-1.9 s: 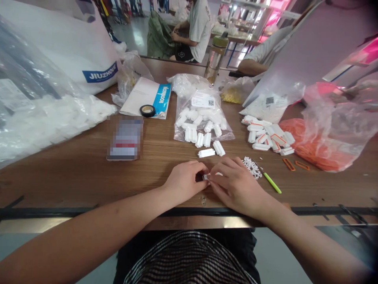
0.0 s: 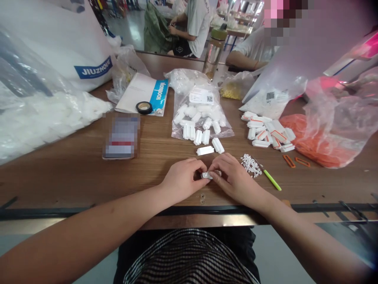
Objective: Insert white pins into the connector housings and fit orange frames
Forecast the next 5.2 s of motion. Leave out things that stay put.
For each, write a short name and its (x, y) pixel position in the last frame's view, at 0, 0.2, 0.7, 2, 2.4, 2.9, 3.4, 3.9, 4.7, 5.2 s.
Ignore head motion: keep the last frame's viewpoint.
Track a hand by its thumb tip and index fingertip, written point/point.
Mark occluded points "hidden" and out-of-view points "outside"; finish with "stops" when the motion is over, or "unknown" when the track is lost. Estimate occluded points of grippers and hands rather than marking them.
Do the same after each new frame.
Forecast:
right hand: (211, 173)/(211, 175) (212, 174)/(209, 176) (244, 161)/(241, 163) (267, 167)/(260, 166) (265, 167)/(263, 169) (219, 171)/(220, 175) (213, 173)/(212, 177) (236, 169)/(232, 169) (261, 167)/(261, 170) (261, 168)/(263, 172)

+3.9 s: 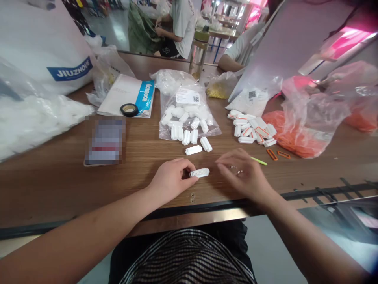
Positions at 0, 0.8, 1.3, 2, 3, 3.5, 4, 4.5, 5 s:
right hand: (223, 165)/(219, 166) (247, 162)/(248, 165) (248, 163)/(250, 167) (199, 172)/(199, 175) (237, 160)/(236, 163) (246, 161)/(247, 164) (206, 168)/(207, 173) (200, 173)/(201, 176) (200, 178)/(195, 178)

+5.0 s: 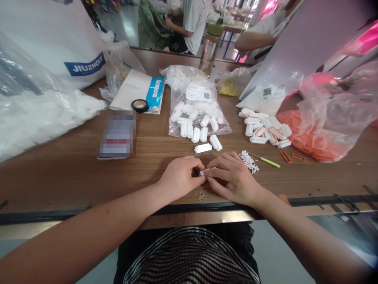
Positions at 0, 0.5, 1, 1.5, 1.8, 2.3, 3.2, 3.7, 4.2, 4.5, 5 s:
right hand: (209, 178)/(204, 176) (216, 174)/(210, 173) (258, 159)/(257, 162) (254, 158)/(255, 161) (215, 170)/(217, 174) (209, 169)/(213, 174) (234, 156)/(230, 159) (255, 155)/(254, 157) (249, 152)/(249, 154) (253, 150)/(252, 153) (250, 151)/(251, 154)

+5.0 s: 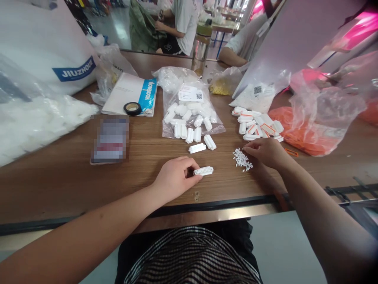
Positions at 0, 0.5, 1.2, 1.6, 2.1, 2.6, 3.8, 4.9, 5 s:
right hand: (244, 149)/(245, 151) (214, 167)/(215, 170) (208, 169)/(206, 172) (205, 174)/(208, 180) (241, 147)/(237, 147) (242, 150)/(242, 153) (244, 148)/(246, 151) (210, 170)/(207, 172) (209, 171)/(206, 174)

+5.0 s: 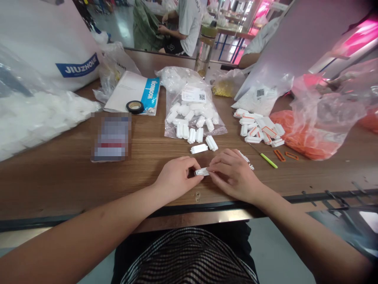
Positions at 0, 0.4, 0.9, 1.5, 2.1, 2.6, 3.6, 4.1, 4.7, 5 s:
right hand: (211, 172)/(208, 174) (230, 166)/(224, 164) (255, 167)/(254, 170) (259, 170)/(260, 173) (210, 169)/(211, 173) (211, 171)/(207, 171) (264, 173)/(260, 172) (263, 175)/(262, 176) (211, 170)/(211, 173) (212, 171)/(209, 174)

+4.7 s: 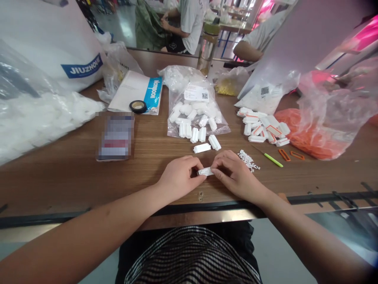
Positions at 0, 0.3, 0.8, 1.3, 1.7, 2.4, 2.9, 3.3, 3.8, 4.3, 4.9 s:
right hand: (214, 169)/(214, 172) (215, 171)/(212, 173) (217, 176)/(210, 174) (262, 168)/(259, 168) (255, 163)/(257, 166) (214, 168)/(215, 172) (214, 174)/(212, 176) (246, 161)/(241, 161) (258, 167)/(258, 170) (222, 166)/(222, 169) (215, 167)/(216, 171)

